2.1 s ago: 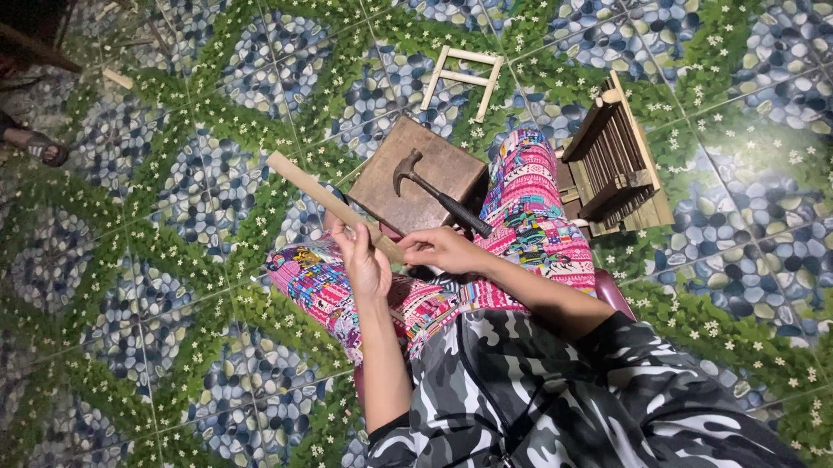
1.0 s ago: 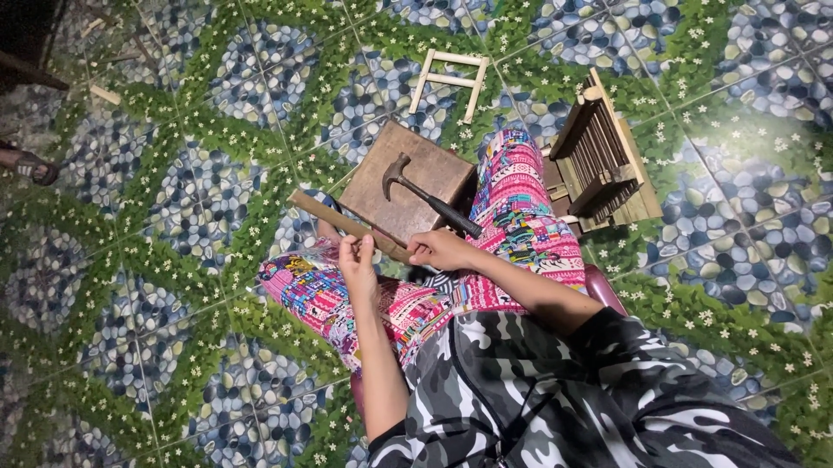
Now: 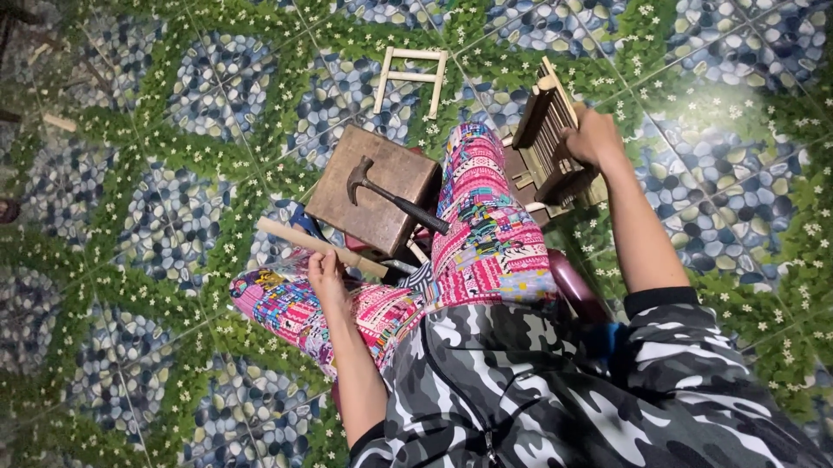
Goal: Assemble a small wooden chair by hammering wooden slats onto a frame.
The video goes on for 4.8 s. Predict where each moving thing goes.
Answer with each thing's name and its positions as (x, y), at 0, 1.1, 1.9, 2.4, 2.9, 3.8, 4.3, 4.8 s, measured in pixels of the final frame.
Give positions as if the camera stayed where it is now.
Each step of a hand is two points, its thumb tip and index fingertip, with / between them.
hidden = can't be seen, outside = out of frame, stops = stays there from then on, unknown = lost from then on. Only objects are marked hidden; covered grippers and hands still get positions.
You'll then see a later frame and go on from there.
flat wooden slat: (320, 247) (312, 255) (261, 203) (194, 213) (241, 153) (266, 194) (266, 197) (250, 207)
claw hammer with black handle: (393, 198) (393, 198) hidden hidden (428, 145) (386, 184) (381, 203) (392, 201)
small slatted wooden chair: (549, 146) (372, 134) (333, 194) (310, 209) (335, 191) stops
left hand: (329, 251)/(327, 252) (311, 248)/(312, 252) (351, 215)/(282, 216) (288, 241)/(228, 239) (329, 192)/(265, 174) (331, 237)/(278, 214) (337, 231)/(272, 210) (334, 228)/(256, 223)
right hand: (552, 136)/(560, 126) (419, 92)/(396, 91) (279, 202)/(268, 171) (408, 232)/(416, 205) (432, 187)/(443, 179) (423, 211)/(419, 193) (420, 222)/(414, 211) (426, 223)/(424, 205)

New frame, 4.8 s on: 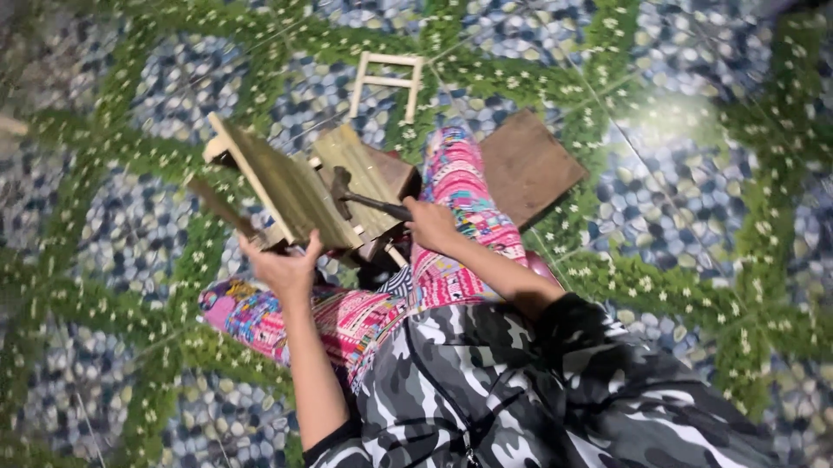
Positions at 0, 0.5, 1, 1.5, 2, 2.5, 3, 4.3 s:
flat wooden slat: (226, 212) (234, 214) (225, 211) (256, 264) (351, 207) (335, 193) (337, 194) (340, 206)
claw hammer with black handle: (374, 204) (366, 197) (368, 208) (377, 196) (385, 195) (382, 196) (381, 193) (350, 189)
left hand: (315, 232)/(233, 229) (321, 241)/(243, 237) (311, 245)/(238, 236) (316, 277)/(307, 269) (362, 230)/(356, 221) (362, 223)/(339, 201) (361, 238)/(350, 209) (371, 249)/(354, 223)
right hand: (408, 225)/(406, 208) (410, 222)/(405, 205) (403, 232)/(400, 215) (400, 230)/(401, 213) (402, 229)/(403, 214) (400, 229)/(404, 213) (398, 227)/(402, 213) (374, 213)/(380, 204)

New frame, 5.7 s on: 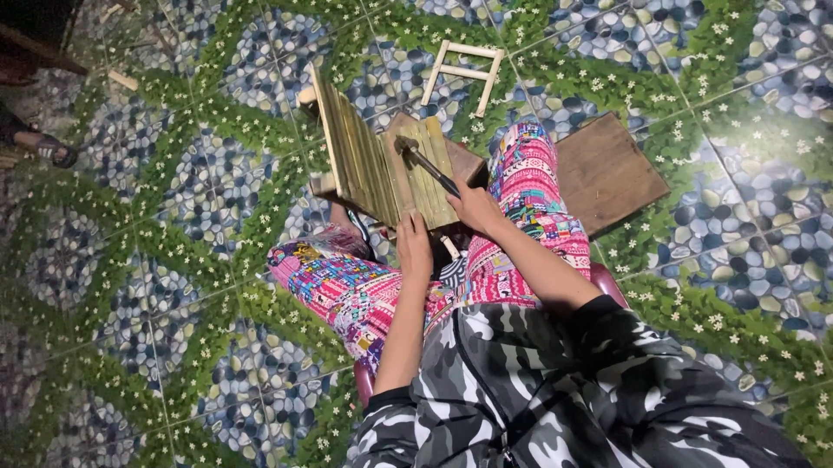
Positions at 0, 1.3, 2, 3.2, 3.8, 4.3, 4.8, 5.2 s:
left hand: (419, 230)/(417, 213) (418, 233)/(418, 223) (419, 232)/(416, 212) (426, 229)/(418, 213) (424, 226)/(417, 212) (424, 226)/(418, 213) (403, 230)/(396, 241) (393, 211)/(334, 200)

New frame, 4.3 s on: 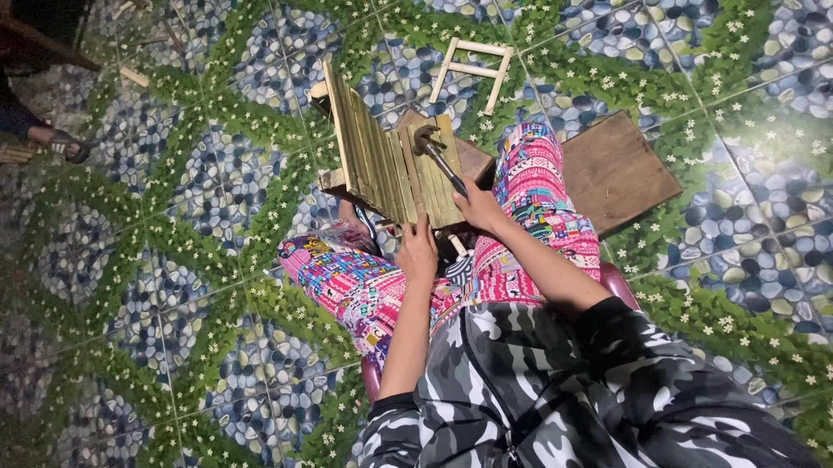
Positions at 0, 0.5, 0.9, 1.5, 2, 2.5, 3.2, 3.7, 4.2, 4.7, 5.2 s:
left hand: (431, 228)/(425, 215) (409, 232)/(403, 242) (400, 212)/(342, 201) (408, 224)/(375, 225) (418, 221)/(388, 226) (418, 227)/(385, 231) (401, 223)/(378, 223) (405, 220)/(379, 218) (405, 218)/(379, 221) (409, 223)/(387, 228) (413, 223)/(391, 232)
right hand: (448, 196)/(450, 182) (455, 194)/(456, 180) (449, 195)/(451, 180) (443, 190)/(447, 181) (447, 196)/(448, 182) (462, 188)/(450, 164) (418, 219)/(424, 200) (418, 221)/(423, 211) (433, 239)/(427, 199) (446, 217)/(443, 194) (425, 226)/(425, 205)

